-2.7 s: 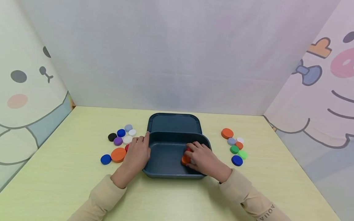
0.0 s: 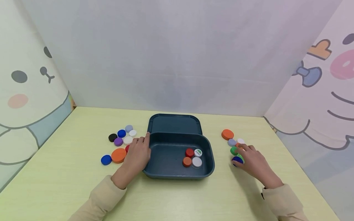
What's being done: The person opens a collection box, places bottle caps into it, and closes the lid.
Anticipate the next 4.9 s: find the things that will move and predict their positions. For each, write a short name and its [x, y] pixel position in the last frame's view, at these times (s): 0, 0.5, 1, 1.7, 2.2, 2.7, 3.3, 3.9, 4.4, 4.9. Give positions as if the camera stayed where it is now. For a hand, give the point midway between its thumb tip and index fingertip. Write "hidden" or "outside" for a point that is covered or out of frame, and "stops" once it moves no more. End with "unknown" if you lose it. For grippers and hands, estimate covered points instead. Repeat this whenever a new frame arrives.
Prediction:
dark blue bottle cap: [237, 161] [237, 162] [238, 161] [231, 152] [219, 144] [205, 145] [188, 150] [181, 152] [181, 154] [182, 155]
right hand: [236, 160] [238, 164] [239, 165] [233, 154] [222, 146] [204, 147] [188, 153] [180, 154] [181, 156] [182, 157]

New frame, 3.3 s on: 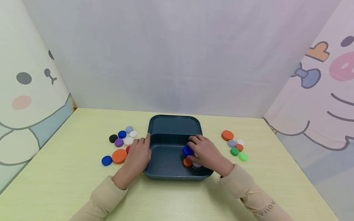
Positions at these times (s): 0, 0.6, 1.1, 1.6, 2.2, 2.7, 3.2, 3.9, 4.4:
dark blue bottle cap: [189, 150] [181, 153] [181, 154] stops
right hand: [188, 153] [180, 155] [181, 156] [182, 158] [184, 154] [196, 146] [214, 143] [234, 150] [238, 154]

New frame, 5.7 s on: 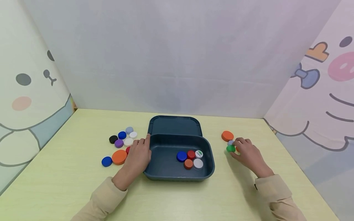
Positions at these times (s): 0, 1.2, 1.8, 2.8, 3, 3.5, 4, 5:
dark green bottle cap: [231, 149] [205, 144] [193, 148] [186, 147] stops
right hand: [234, 152] [207, 146] [194, 151] [186, 149] [186, 149] [185, 150] [186, 151] [206, 138]

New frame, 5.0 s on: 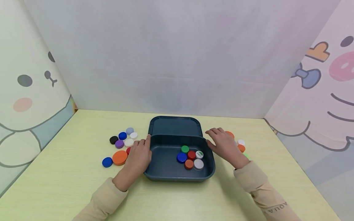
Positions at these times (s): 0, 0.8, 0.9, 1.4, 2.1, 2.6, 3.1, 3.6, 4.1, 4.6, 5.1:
pale lavender bottle cap: [232, 144] [232, 144] [232, 144] [232, 144] [232, 144] [225, 140] [214, 139] [196, 148] [184, 158] [182, 162] [182, 167]
right hand: [207, 139] [231, 144] [233, 144] [236, 147] [235, 146] [228, 143] [217, 141] [197, 151] [184, 161] [182, 166] [183, 170]

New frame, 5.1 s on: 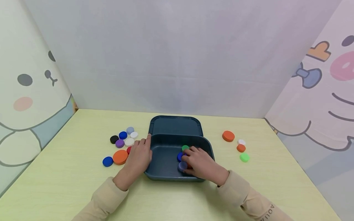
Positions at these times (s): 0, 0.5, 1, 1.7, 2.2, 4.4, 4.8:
right hand: [183, 170] [183, 169] [187, 162] [205, 143] [220, 138] [230, 136] [224, 135]

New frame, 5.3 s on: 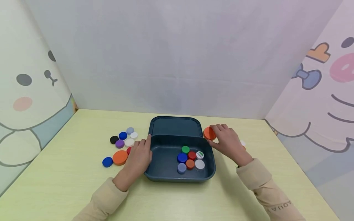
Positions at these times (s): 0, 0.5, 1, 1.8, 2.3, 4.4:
large orange bottle cap: [210, 133] [193, 143] [183, 152] [176, 158] stops
right hand: [211, 136] [192, 146] [181, 155] [175, 161] [175, 161] [237, 145]

